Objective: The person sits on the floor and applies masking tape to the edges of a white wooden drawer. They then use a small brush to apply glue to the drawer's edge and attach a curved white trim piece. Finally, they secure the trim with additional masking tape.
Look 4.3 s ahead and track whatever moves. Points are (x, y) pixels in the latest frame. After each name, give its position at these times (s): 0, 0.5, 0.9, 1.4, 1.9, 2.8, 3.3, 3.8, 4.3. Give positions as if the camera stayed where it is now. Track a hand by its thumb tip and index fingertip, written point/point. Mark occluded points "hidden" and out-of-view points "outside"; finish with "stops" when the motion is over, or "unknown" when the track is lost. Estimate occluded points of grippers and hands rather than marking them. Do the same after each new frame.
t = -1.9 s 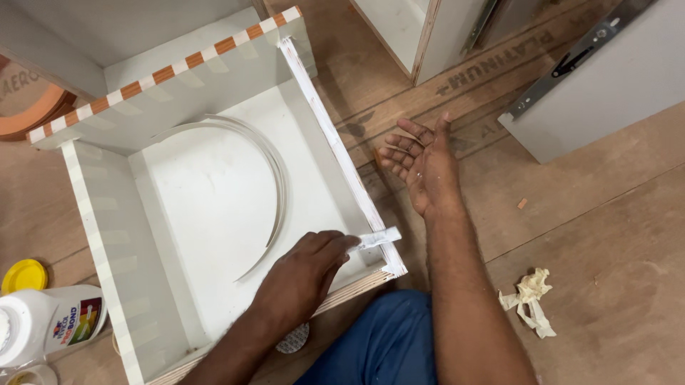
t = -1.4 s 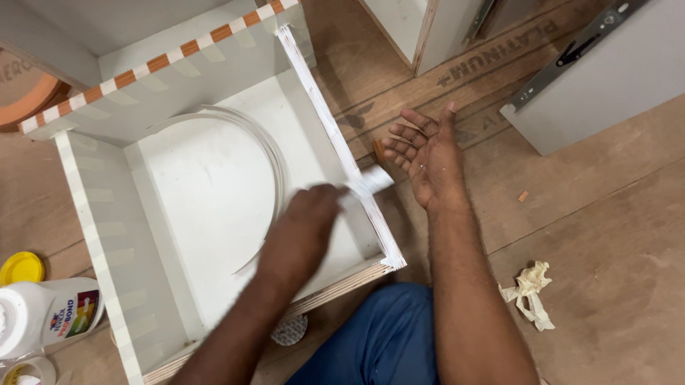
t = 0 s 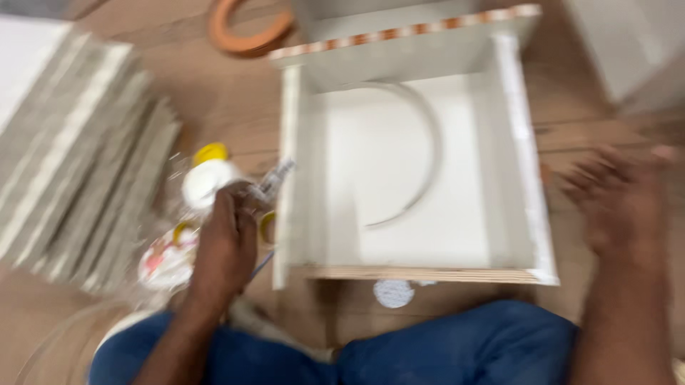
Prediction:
small flat glue spreader: (272, 181) (203, 194) (208, 184) (194, 198) stops
curved white trim strip: (435, 134) (435, 134) (435, 134) (435, 134) (450, 132) (425, 133) (428, 146) (441, 152) (459, 131)
curved white trim strip: (437, 149) (437, 149) (437, 149) hidden hidden (423, 138) (463, 185) stops
left hand: (250, 214)/(245, 190) (201, 205)/(176, 180) (200, 189)/(163, 171) (349, 242)/(343, 206) (326, 233)/(326, 216) (321, 240)/(318, 220) (324, 244)/(319, 221) (319, 239)/(312, 218) (323, 228)/(323, 208)
right hand: (667, 160)/(600, 156) (642, 183)/(629, 170) (650, 187)/(628, 178) (401, 217)/(402, 209) (461, 158)/(469, 167) (457, 175)/(463, 170) (456, 171)/(458, 170) (468, 176)/(471, 167) (476, 161)/(497, 127)

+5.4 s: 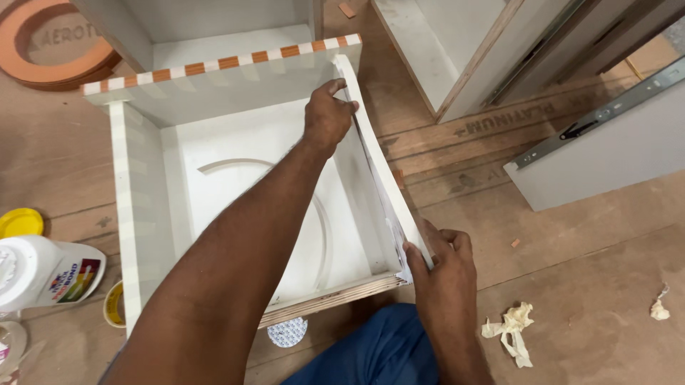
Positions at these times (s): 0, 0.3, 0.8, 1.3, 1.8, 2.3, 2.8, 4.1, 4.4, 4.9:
curved white trim strip: (382, 171) (380, 158) (382, 161) (383, 161) (381, 163) (385, 174) (383, 172) (366, 181) stops
curved white trim strip: (318, 203) (318, 203) (318, 203) (318, 203) (318, 203) (318, 203) (318, 203) (343, 200) (364, 290) (290, 298)
left hand: (354, 105)/(345, 82) (352, 106)/(344, 85) (353, 84)/(340, 73) (355, 91)/(348, 78) (359, 90)/(343, 76) (360, 91)/(344, 71) (360, 88)/(346, 74) (307, 243)/(318, 232) (208, 348)/(218, 329) (145, 335)/(138, 324)
right hand: (411, 247)/(420, 219) (405, 240)/(417, 219) (407, 237)/(417, 216) (407, 234)/(416, 215) (400, 235)/(411, 213) (423, 246)/(414, 237) (413, 253)/(413, 246) (453, 242)/(407, 246) (440, 244)/(416, 237) (431, 261)/(433, 262)

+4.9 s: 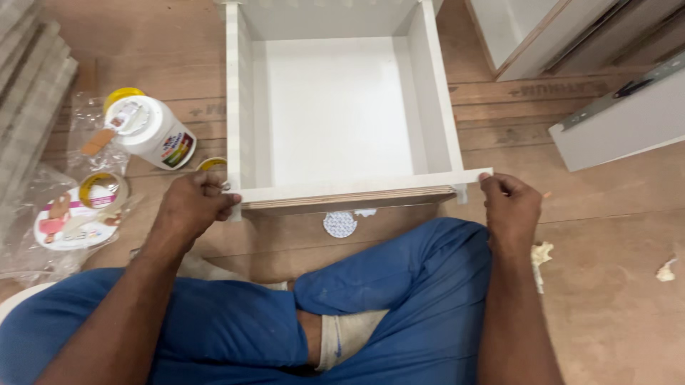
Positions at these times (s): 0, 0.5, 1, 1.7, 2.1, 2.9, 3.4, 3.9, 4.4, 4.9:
curved white trim strip: (442, 86) (442, 86) (442, 86) (442, 86) (453, 110) (470, 84) (470, 84) (448, 99) (452, 100) (447, 105)
curved white trim strip: (359, 186) (350, 197) (358, 194) outside (491, 206) (509, 167) stops
left hand: (235, 197)/(228, 189) (230, 204)/(221, 199) (231, 198)/(220, 183) (440, 240)/(439, 219) (458, 60)/(442, 27) (487, 64)/(474, 69) (375, 203)/(371, 182) (368, 219)/(351, 187) (437, 158)/(405, 134) (431, 101)/(398, 90)
right hand: (484, 177)/(484, 181) (468, 187)/(474, 190) (477, 188)/(483, 192) outside (499, 156)/(508, 147) (532, 85)/(516, 77) (479, 115)/(462, 130) (441, 172)/(438, 154) (436, 189)/(434, 158) (433, 195)/(430, 163)

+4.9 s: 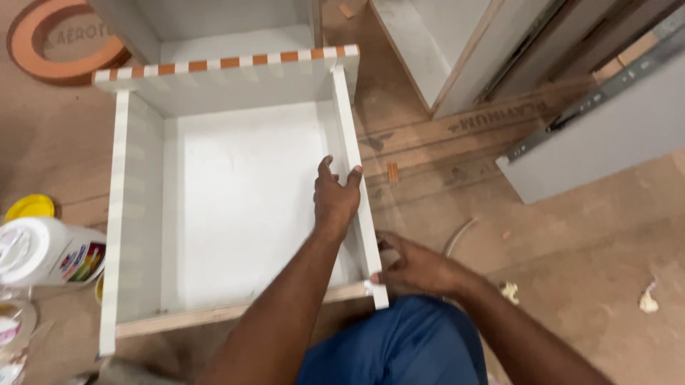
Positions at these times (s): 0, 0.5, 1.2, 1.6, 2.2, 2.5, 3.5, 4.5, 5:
curved white trim strip: (360, 187) (362, 171) (358, 177) (361, 180) (354, 172) (381, 275) (350, 164) (240, 232) (240, 232)
left hand: (359, 168)/(328, 156) (350, 61)/(346, 76) (384, 277)/(345, 232) (372, 166)/(341, 154) (321, 124)/(330, 123) (243, 271)/(230, 269) (264, 286)/(260, 275) outside/(282, 347) (99, 364)/(85, 317)
right hand: (370, 279)/(370, 232) (373, 273)/(373, 231) (384, 261)/(382, 223) (376, 273)/(372, 239) (363, 190)/(375, 164) (319, 77)/(338, 75) (364, 193)/(389, 203) (320, 273)/(321, 227) (301, 275)/(312, 237)

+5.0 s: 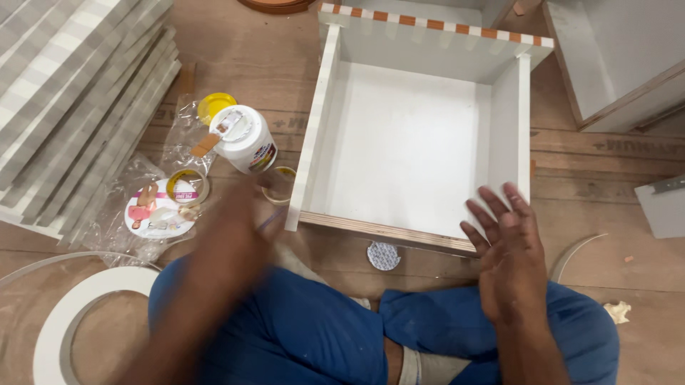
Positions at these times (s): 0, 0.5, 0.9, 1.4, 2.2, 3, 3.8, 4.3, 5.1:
masking tape roll with yellow core: (280, 184) (279, 190) (329, 195) (475, 159) (481, 83) (472, 106) (483, 114) (504, 89) (478, 110)
left hand: (284, 239)/(276, 198) (273, 212)/(271, 197) (307, 217)/(308, 208) (499, 166)/(479, 171) (503, 67)/(486, 76) (508, 81)/(481, 85) (502, 87)/(489, 95) (512, 93)/(508, 100) (507, 96)/(486, 103)
right hand: (511, 217)/(500, 193) (401, 265)/(388, 272) (394, 236)/(398, 213) (553, 156)/(545, 161) (543, 68)/(549, 76) (528, 75)/(519, 87) (512, 69)/(530, 72) (522, 86)/(530, 85) (521, 94)/(501, 102)

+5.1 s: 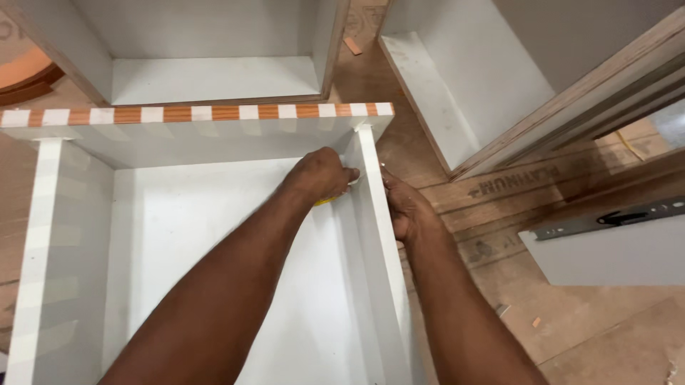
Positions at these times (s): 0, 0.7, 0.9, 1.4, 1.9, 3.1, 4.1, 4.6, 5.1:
masking tape roll with yellow core: (332, 192) (319, 206) (322, 205) (317, 209) (338, 214) (324, 232) (381, 251) (342, 248) (320, 265)
left hand: (357, 173)/(337, 184) (357, 182)/(333, 200) (355, 181)/(337, 199) (334, 204)/(324, 210) (358, 210)/(344, 227) (360, 209)/(340, 228) (381, 260)/(360, 274) (359, 241)/(342, 255) (359, 241)/(322, 257)
right hand: (373, 166)/(356, 177) (352, 171)/(371, 188) (354, 173)/(375, 176) (349, 190)/(374, 168) (407, 191)/(397, 203) (361, 202)/(381, 209) (402, 218)/(399, 238) (394, 221)/(384, 225) (385, 231)/(379, 229)

